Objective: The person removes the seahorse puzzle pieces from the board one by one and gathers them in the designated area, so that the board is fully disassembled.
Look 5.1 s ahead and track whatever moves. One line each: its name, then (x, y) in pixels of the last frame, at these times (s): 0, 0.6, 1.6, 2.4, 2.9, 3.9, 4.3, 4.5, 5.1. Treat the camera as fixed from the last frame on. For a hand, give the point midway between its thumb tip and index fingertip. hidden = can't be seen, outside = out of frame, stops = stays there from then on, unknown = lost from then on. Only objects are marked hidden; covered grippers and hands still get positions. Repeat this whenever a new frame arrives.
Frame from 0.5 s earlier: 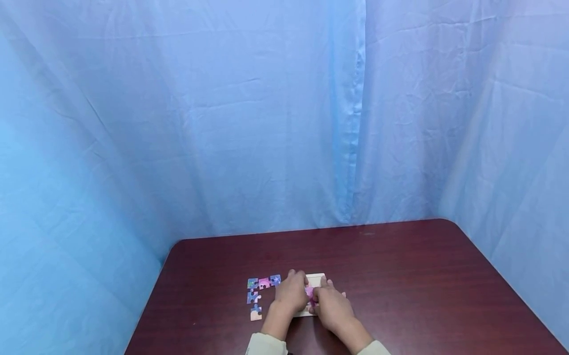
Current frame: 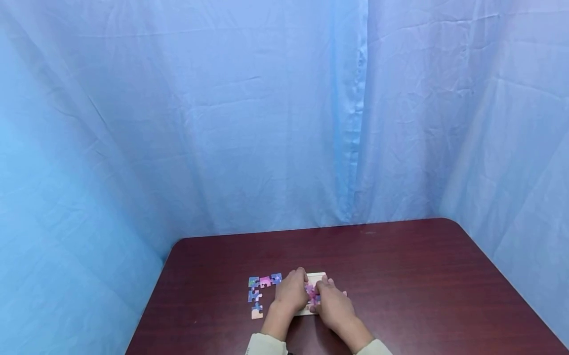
pink center puzzle piece: (310, 290) (308, 289) (290, 291) (270, 299) stops
left hand: (310, 286) (308, 284) (292, 281) (272, 287) (271, 284) (299, 293) (312, 302) stops

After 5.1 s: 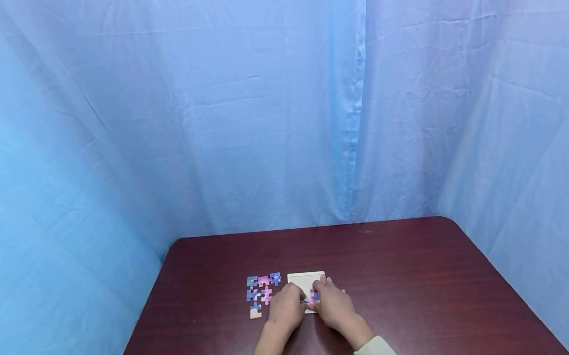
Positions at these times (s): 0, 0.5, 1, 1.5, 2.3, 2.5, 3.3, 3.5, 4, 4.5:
pink and peach edge puzzle piece: (308, 304) (309, 304) (309, 304) (310, 303) (295, 302) (283, 305) (269, 310) (269, 310) (271, 312) hidden
left hand: (311, 300) (309, 299) (310, 299) (307, 299) (296, 299) (285, 301) (271, 304) (270, 305) (270, 305) (289, 311)

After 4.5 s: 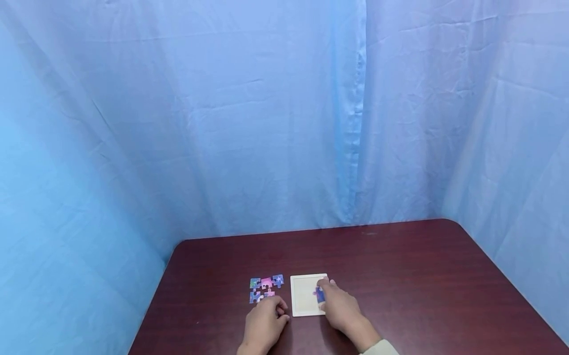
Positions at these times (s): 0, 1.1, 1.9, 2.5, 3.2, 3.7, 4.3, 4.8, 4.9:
dark blue edge puzzle piece: (320, 295) (320, 295) (322, 293) (322, 293) (312, 293) (294, 290) (281, 294) stops
left hand: (291, 312) (317, 298) (322, 292) (320, 289) (309, 290) (294, 285) (282, 284) stops

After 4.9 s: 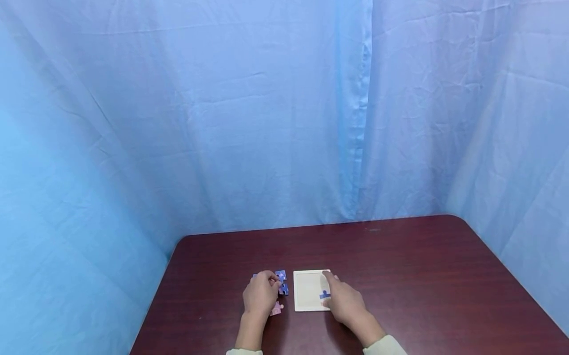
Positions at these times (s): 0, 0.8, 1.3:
left hand: (283, 279) (314, 287) (328, 296)

